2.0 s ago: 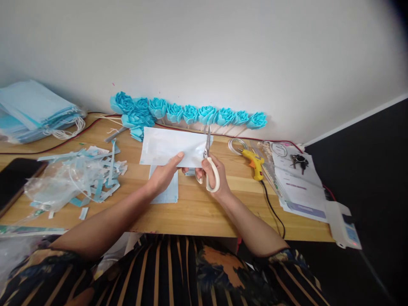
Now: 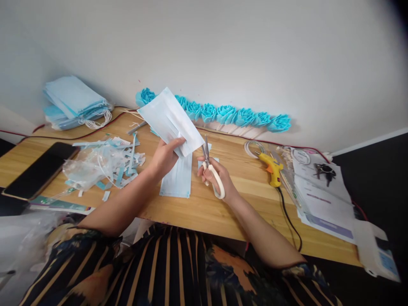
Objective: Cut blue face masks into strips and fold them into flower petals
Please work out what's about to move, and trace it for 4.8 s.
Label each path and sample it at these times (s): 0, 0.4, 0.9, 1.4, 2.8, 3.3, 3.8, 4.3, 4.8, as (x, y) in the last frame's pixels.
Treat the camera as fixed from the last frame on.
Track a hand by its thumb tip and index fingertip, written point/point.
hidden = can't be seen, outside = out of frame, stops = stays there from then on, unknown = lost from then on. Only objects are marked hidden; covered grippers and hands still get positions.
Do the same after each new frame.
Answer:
pale blue face mask sheet: (170, 122) (179, 124) (180, 124) (180, 124) (179, 126) (182, 127) (188, 132) stops
left hand: (187, 139)/(185, 126) (190, 141)/(189, 136) (191, 142)/(190, 137) (190, 142)/(190, 135) (189, 136)/(190, 133) (197, 146)/(193, 138) (200, 149)/(195, 142) stops
right hand: (202, 169)/(196, 161) (202, 169)/(195, 159) (201, 168)/(197, 159) (201, 169)/(196, 160) (198, 172)/(195, 160) (199, 170)/(197, 163) (200, 168)/(201, 169) (200, 168)/(198, 165) (200, 168)/(199, 165)

